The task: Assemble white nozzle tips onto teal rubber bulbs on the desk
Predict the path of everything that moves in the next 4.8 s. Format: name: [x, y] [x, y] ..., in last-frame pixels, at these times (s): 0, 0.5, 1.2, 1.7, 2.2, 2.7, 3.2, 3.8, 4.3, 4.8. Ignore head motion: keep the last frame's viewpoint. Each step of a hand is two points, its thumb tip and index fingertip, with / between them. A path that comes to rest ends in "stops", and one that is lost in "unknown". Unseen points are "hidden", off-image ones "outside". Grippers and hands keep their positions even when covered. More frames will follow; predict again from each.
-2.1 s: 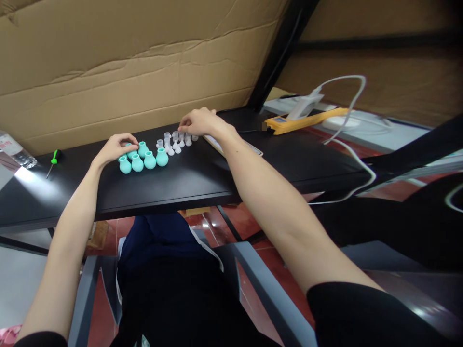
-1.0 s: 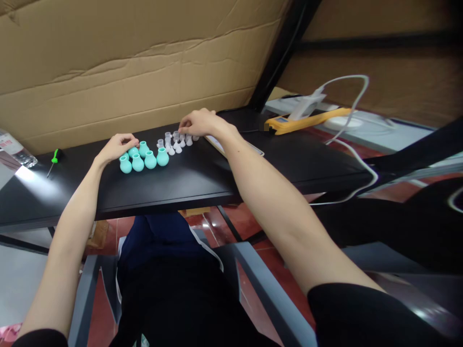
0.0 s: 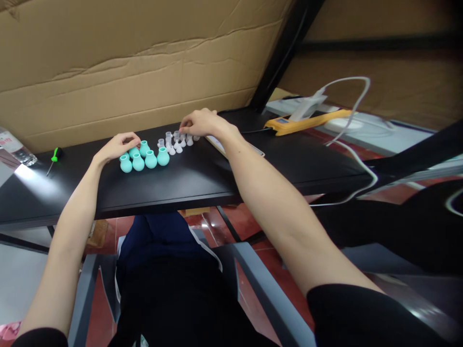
left hand: [143, 141]/[139, 147] [143, 143]/[144, 143] [143, 146]/[146, 143] [143, 149]/[145, 144] [143, 149]/[146, 143] [143, 149]/[146, 143] [143, 150]/[148, 143] stops

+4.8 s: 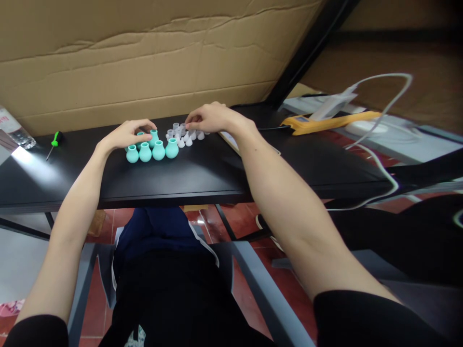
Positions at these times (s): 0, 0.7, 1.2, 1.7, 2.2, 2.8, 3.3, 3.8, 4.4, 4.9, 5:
translucent white nozzle tip: [182, 129] [182, 129] [182, 129] [182, 129] [182, 129] [182, 129] [182, 129] [182, 129] [181, 127] [181, 123] [182, 118]

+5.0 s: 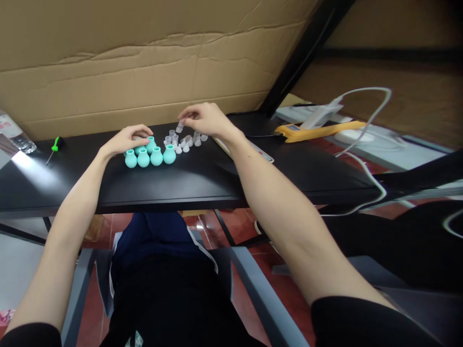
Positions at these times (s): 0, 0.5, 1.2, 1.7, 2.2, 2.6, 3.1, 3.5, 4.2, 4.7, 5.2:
translucent white nozzle tip: [180, 125] [249, 59] [188, 71] [147, 131] hidden hidden hidden hidden [147, 134] stops
left hand: [150, 144]/[152, 138] [149, 144]/[152, 139] [151, 144]/[154, 139] [151, 147]/[152, 141] [151, 150]/[149, 146] [151, 149]/[149, 147] [150, 150]/[148, 146] [149, 148]/[148, 144] [140, 150]/[146, 136] stops
right hand: [181, 123]/[175, 123] [265, 41]/[236, 67] [186, 61]/[186, 70] [144, 131]/[148, 135] [144, 133]/[147, 133] [146, 132]/[148, 130] [144, 135]/[146, 140] [140, 135]/[146, 141] [164, 138]/[160, 141] [164, 144]/[159, 145] [163, 140]/[159, 143]

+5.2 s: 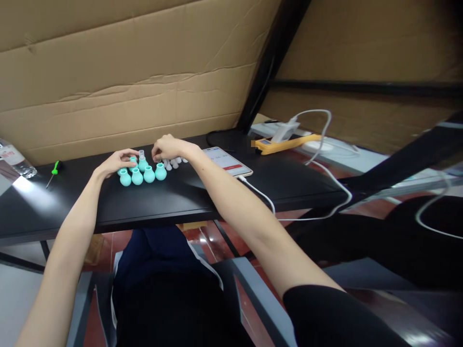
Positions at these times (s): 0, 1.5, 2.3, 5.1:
translucent white nozzle tip: [158, 158] [137, 138] [135, 158] [135, 157]
right hand: [156, 159]/[153, 162] [133, 134]/[137, 136] [136, 159]/[129, 158] unknown

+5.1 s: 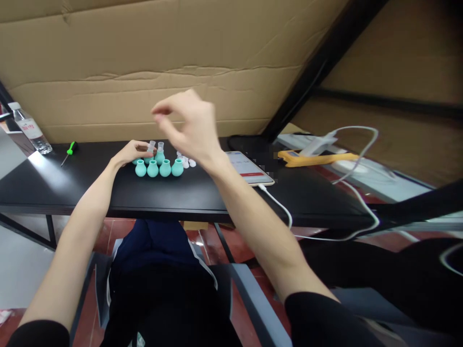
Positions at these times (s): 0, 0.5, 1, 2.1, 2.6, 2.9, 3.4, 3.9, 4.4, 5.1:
translucent white nozzle tip: [179, 149] [179, 149] [179, 149] [179, 149] [179, 149] [179, 148] [160, 120] [149, 129] [152, 134] hidden
teal rubber bulb: hidden hidden hidden [134, 156] [134, 156] [137, 152] [128, 139] [139, 134] [144, 137] [143, 134]
left hand: [155, 158]/[155, 152] [153, 160]/[153, 150] [153, 161]/[151, 151] [141, 156]/[150, 139] [141, 155]/[146, 133] [144, 153]/[145, 137] [140, 136]/[135, 125] [150, 136]/[147, 120] [151, 139]/[150, 125] [152, 133]/[152, 120]

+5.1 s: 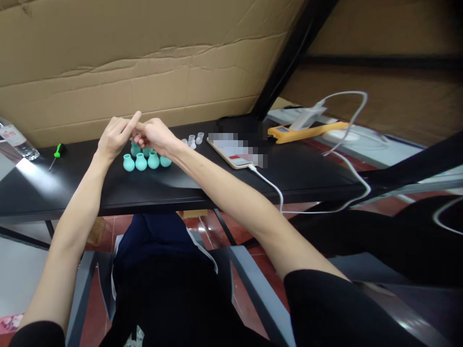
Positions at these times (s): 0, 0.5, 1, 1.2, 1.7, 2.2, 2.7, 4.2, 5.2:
translucent white nozzle tip: hidden hidden [130, 122] [126, 116] [119, 125] [124, 130] [124, 131] [126, 132] [128, 135]
teal rubber bulb: [127, 130] [125, 128] [124, 128] [120, 126] [115, 131] [120, 136] [118, 137] [120, 138] [123, 140]
translucent white nozzle tip: [173, 152] [173, 152] [173, 152] [173, 152] [173, 152] [173, 152] [162, 137] [146, 134] [148, 136]
left hand: [136, 128]/[136, 114] [136, 128]/[129, 106] [140, 125]/[130, 101] [134, 122]/[129, 108] [120, 130]/[121, 127] [124, 135]/[126, 130] [128, 134]/[121, 135] [131, 135]/[124, 137] [132, 137]/[127, 139]
right hand: [115, 119]/[135, 132] [129, 126]/[131, 135] [128, 124]/[127, 123] [145, 103]/[143, 104] [174, 142]/[165, 146] [172, 149]/[166, 151] [163, 133]/[156, 137] [146, 136]/[134, 136] [147, 141]/[142, 139]

